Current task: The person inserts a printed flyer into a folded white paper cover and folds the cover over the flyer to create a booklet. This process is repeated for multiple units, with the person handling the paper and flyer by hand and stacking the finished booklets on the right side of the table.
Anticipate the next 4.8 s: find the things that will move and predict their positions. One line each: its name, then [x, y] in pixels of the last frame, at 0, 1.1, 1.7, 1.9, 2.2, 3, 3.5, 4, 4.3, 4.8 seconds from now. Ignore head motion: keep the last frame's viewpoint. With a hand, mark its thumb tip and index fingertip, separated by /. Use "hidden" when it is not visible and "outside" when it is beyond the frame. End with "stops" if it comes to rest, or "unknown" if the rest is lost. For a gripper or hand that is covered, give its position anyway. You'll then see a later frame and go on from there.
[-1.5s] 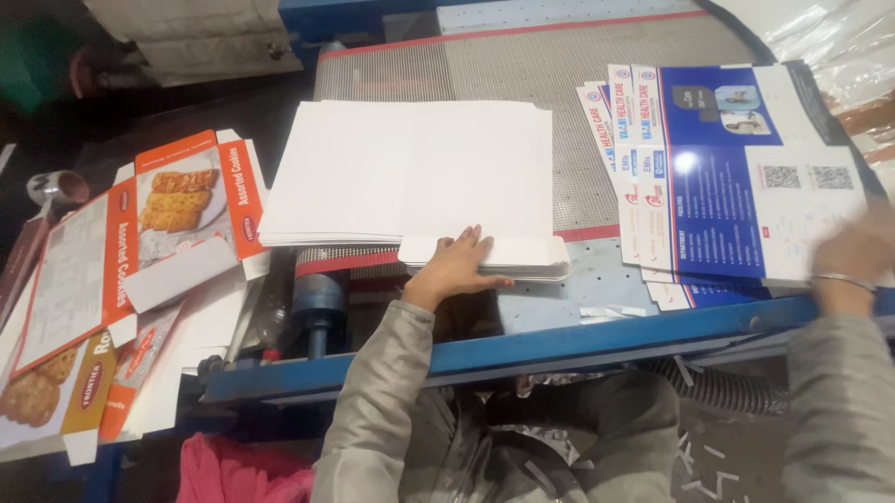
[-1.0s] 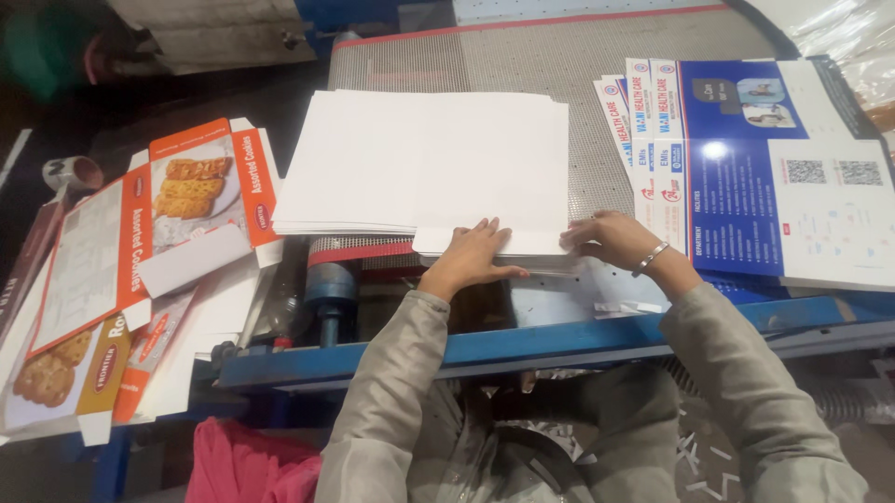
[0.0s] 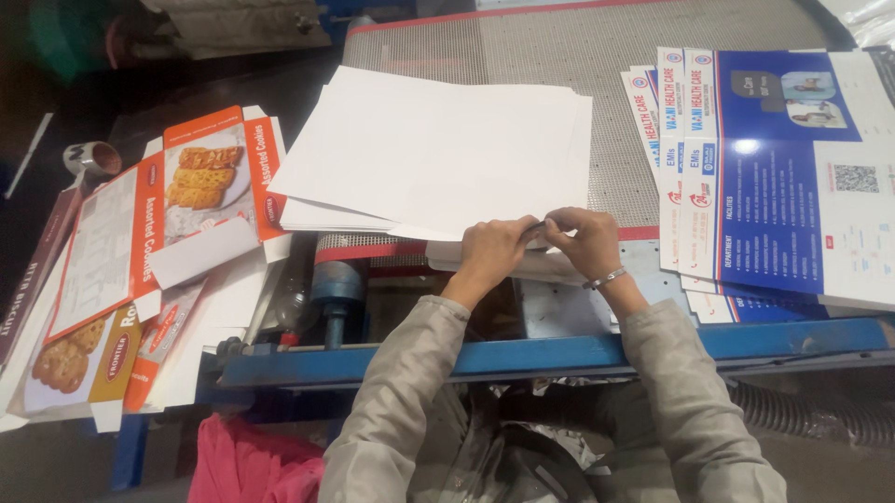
blue and white printed paper folder: [441, 156] [439, 156] [436, 155] [437, 154] [427, 160] [428, 158] [431, 166] [443, 170] [437, 173] [432, 173]
left hand: [538, 231]/[534, 226] [541, 232]/[540, 225] [533, 227]/[539, 213] [537, 230]/[543, 218] [539, 227]/[532, 223] [542, 222]/[534, 218] [482, 217]/[441, 197] [498, 225]/[485, 192] [494, 231]/[481, 199] [509, 232]/[512, 201]
right hand: [547, 222]/[548, 219] [565, 218]/[556, 219] [548, 221]/[550, 214] [549, 220]/[553, 217] [596, 208]/[601, 208] [549, 232]/[553, 227] [573, 229]/[579, 228] [555, 216]/[562, 190] [488, 225]/[487, 179] [515, 225]/[504, 188]

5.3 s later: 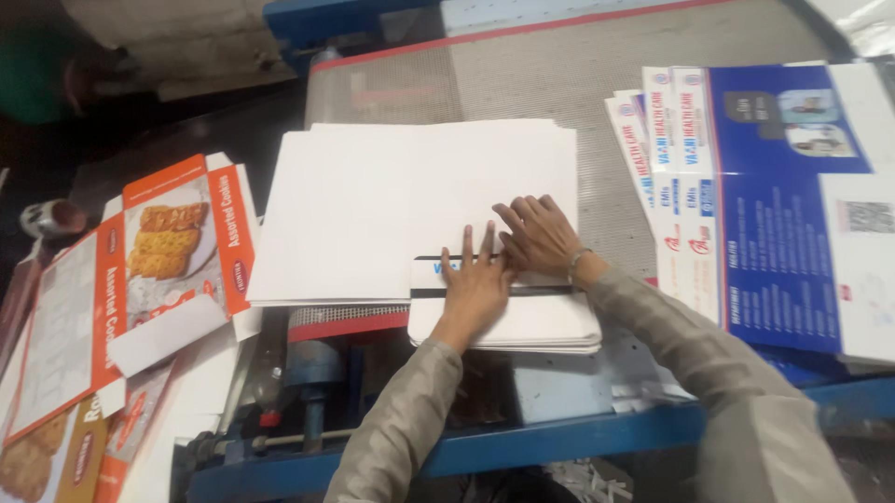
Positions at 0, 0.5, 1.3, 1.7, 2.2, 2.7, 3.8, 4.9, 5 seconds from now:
blue and white printed paper folder: [420, 211] [429, 223] [415, 216] [431, 224] [438, 236] [642, 105] [834, 235] [863, 216] [863, 216]
blue and white printed paper folder: hidden hidden hidden hidden hidden [431, 282] [431, 282] [426, 246] [420, 262]
left hand: [511, 270]/[511, 244] [445, 272]/[414, 245] [518, 290]/[519, 288] [522, 295]/[521, 289] [537, 292]/[526, 299] outside outside [528, 464]/[542, 394] [563, 320]/[553, 269]
right hand: [505, 235]/[503, 207] [535, 304]/[547, 271] [544, 289]/[540, 284] [537, 294]/[546, 288] [536, 300]/[534, 295] [837, 222]/[833, 211] outside [566, 267]/[570, 268] [566, 267]/[565, 269]

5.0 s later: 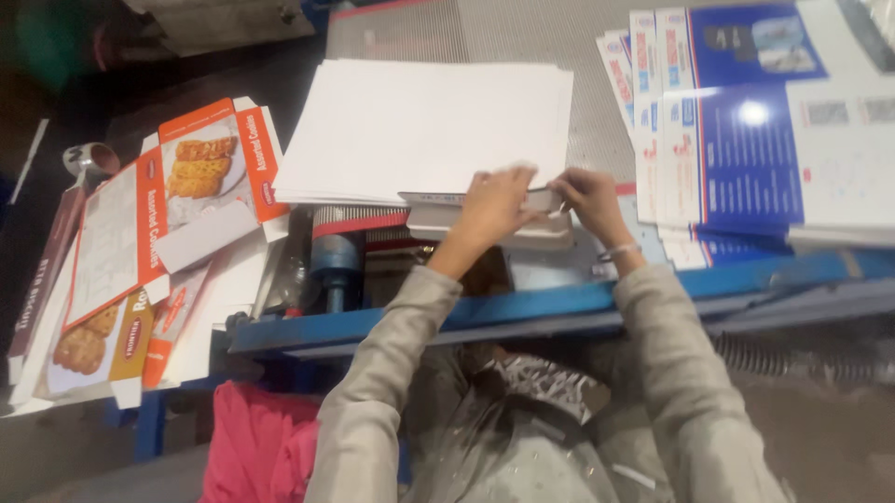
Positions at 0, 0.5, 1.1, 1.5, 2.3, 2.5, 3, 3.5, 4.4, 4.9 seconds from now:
left hand: [547, 213]/[537, 173] [546, 207]/[541, 201] [539, 203]/[551, 182] [533, 207]/[552, 184] [544, 194]/[535, 196] [542, 193]/[533, 195] [491, 188]/[458, 164] [490, 190]/[470, 164] [484, 200]/[477, 176] [489, 192]/[480, 161]
right hand: [552, 186]/[552, 190] [561, 200]/[559, 195] [569, 187]/[569, 179] [561, 189]/[562, 183] [593, 220]/[592, 210] [558, 204]/[560, 193] [569, 200]/[573, 202] [562, 193]/[567, 178] [491, 192]/[485, 147] [528, 197]/[529, 169]

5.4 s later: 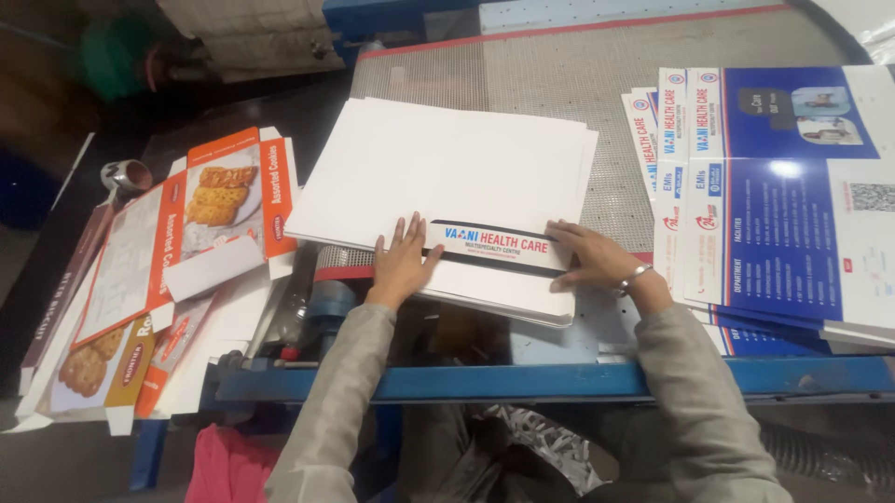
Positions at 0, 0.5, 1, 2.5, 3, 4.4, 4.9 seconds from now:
blue and white printed paper folder: [447, 182] [452, 176] [463, 161] [816, 109] [843, 193] [819, 183] [819, 183]
left hand: [441, 245]/[420, 216] [523, 257]/[530, 233] [541, 246]/[537, 238] [527, 283]/[506, 214] [518, 328]/[524, 253] [547, 324]/[548, 259] [564, 301]/[554, 267]
right hand: [553, 289]/[549, 229] [542, 268]/[543, 231] [549, 242]/[551, 238] outside outside [580, 303]/[569, 279] [583, 258]/[578, 258]

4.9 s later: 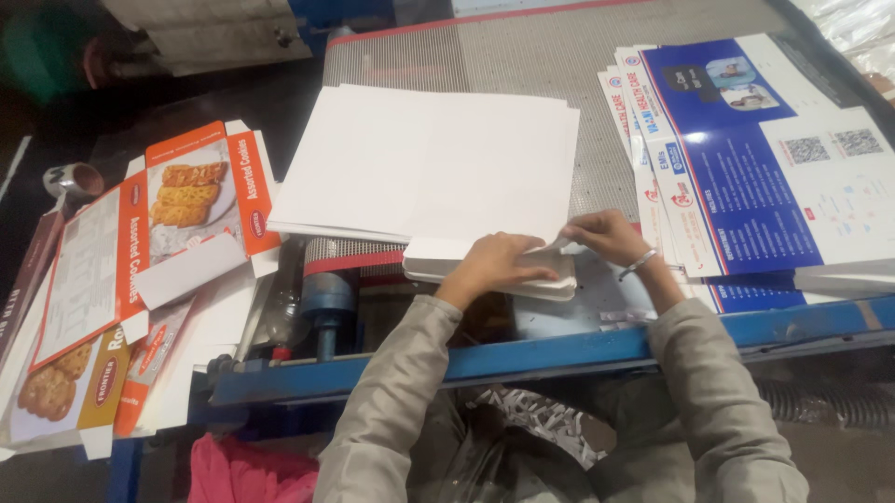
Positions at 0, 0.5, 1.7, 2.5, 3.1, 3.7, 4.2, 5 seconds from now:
left hand: [549, 276]/[537, 245] [542, 236]/[540, 228] [542, 230]/[540, 225] [547, 221]/[539, 221] [484, 224]/[452, 226] [482, 209]/[455, 182] [481, 221]/[464, 191] [505, 241]/[512, 205]
right hand: [563, 234]/[557, 236] [553, 228]/[552, 220] [551, 224]/[550, 218] [585, 243]/[584, 230] [559, 230]/[563, 232] [567, 228]/[567, 225] [474, 217]/[482, 172] [485, 232]/[492, 179]

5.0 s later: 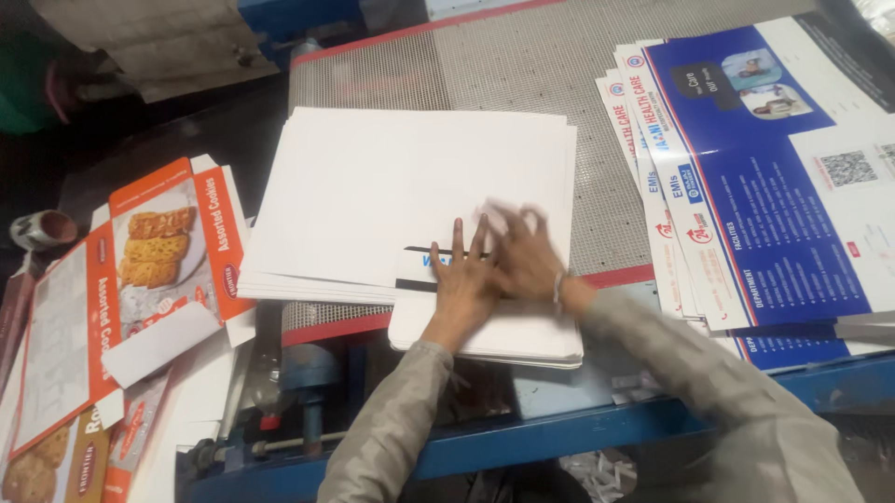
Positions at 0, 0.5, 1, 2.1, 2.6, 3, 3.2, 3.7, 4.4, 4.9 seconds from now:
blue and white printed paper folder: [415, 200] [406, 211] [401, 206] [409, 211] [816, 54] [827, 140] [833, 191] stops
left hand: [501, 285]/[507, 241] [512, 301]/[509, 266] [441, 272]/[409, 245] [509, 281]/[500, 270] [512, 361]/[504, 271] [508, 368]/[514, 279] [514, 363]/[515, 273] [520, 362]/[520, 280] [527, 357]/[523, 282] [492, 325]/[468, 268]
right hand: [478, 274]/[482, 215] [489, 232]/[506, 209] [543, 276]/[550, 268] [536, 274]/[530, 274] outside unknown

